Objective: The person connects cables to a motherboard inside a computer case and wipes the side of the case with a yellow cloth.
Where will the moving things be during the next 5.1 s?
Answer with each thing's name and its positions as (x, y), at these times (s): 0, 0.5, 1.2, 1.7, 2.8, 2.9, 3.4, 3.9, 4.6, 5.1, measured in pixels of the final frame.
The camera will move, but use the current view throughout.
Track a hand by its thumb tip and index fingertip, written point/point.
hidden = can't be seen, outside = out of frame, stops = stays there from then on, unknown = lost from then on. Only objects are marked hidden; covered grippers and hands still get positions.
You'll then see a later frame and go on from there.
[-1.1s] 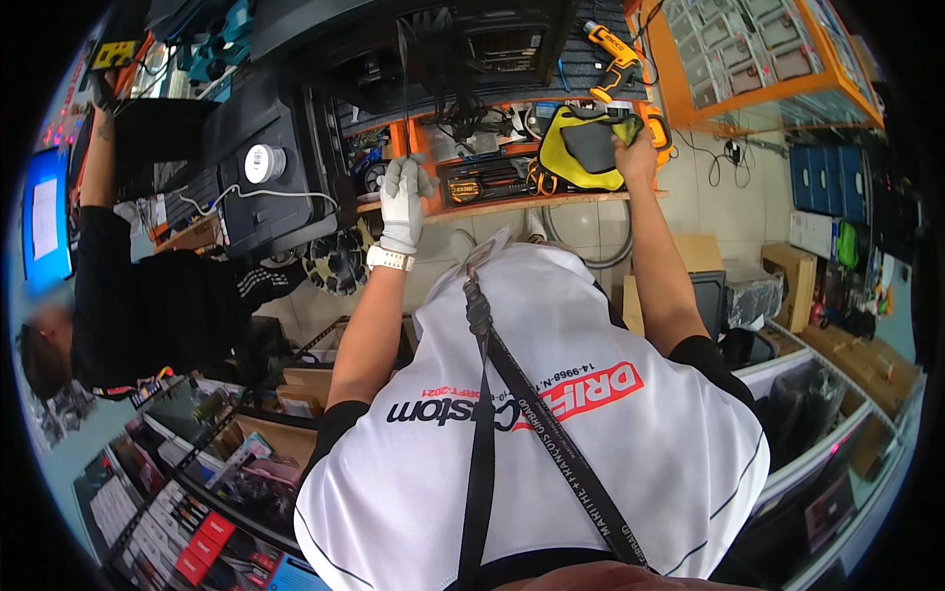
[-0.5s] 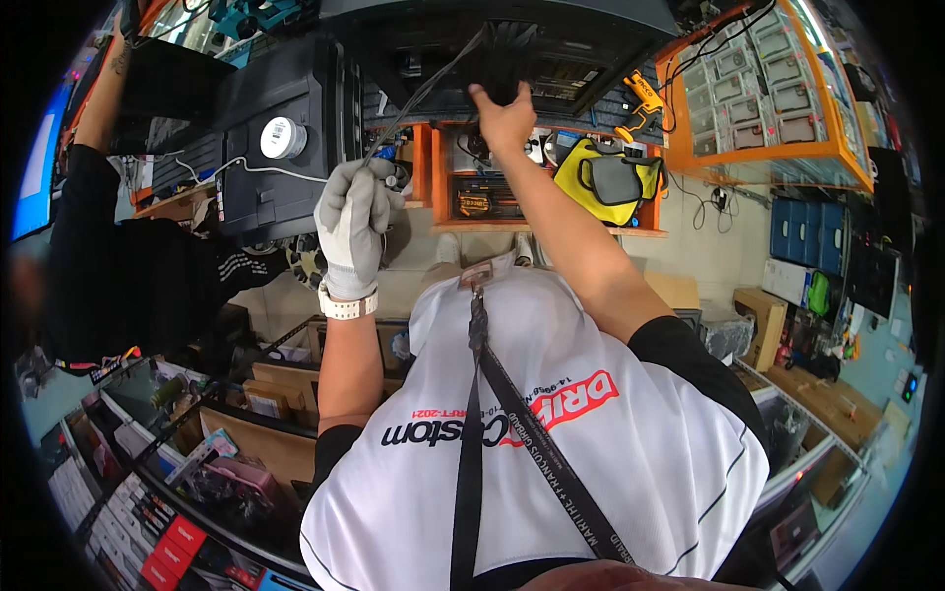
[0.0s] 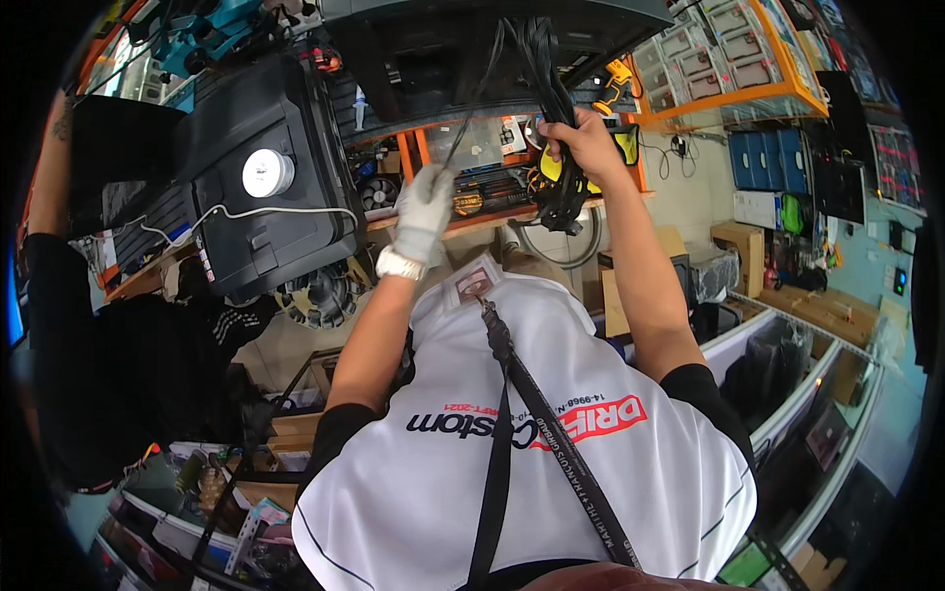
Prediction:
bundle of black cables: (555, 118) (535, 121) (511, 121) (507, 119) (520, 74) stops
thin black cable: (475, 100) hidden hidden hidden (563, 127) (551, 115) (520, 114) (522, 102) (508, 91) (460, 112)
left hand: (453, 174)/(456, 177) (566, 129)/(555, 133) (530, 116)/(544, 131) (451, 133)/(502, 140) (557, 100)/(567, 106) (549, 97)/(554, 101) (535, 98)/(524, 104) (528, 87)/(537, 89) (539, 121)/(550, 119) (468, 134)/(452, 136)
right hand: (545, 129)/(545, 129) (526, 147)/(530, 119) (547, 133)/(541, 124) (577, 113)/(578, 110) (582, 148)/(580, 143) (578, 146)/(579, 141) (555, 144)/(553, 136) (550, 110)/(546, 112) (514, 90)/(513, 94) (546, 117)/(545, 115)

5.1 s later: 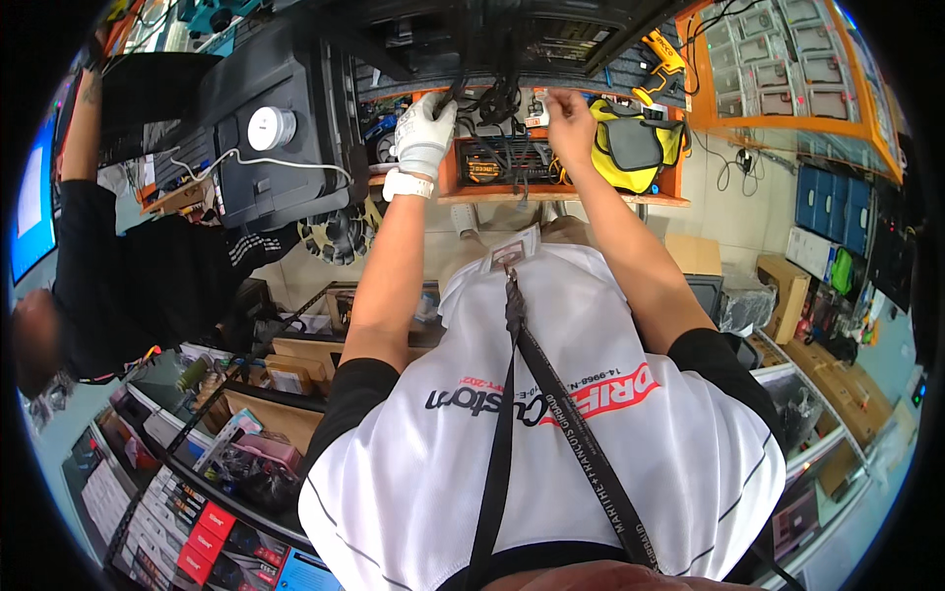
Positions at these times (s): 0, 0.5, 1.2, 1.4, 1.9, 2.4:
yellow and gray cloth: (633, 146) (633, 146) (619, 149) (619, 147) (619, 146) (590, 163)
thin black cable: (455, 81) (462, 76) (444, 56) (409, 88) (411, 112) (403, 118)
left hand: (458, 106)/(446, 105) (459, 130)/(467, 130) (418, 136)/(414, 133) (381, 192)/(377, 182) (380, 239)/(384, 237) (373, 222)/(372, 211)
right hand: (554, 96)/(556, 93) (483, 95)/(485, 86) (635, 138)/(639, 127) (642, 141)/(640, 129) (633, 140)/(632, 128) (617, 142)/(617, 131)

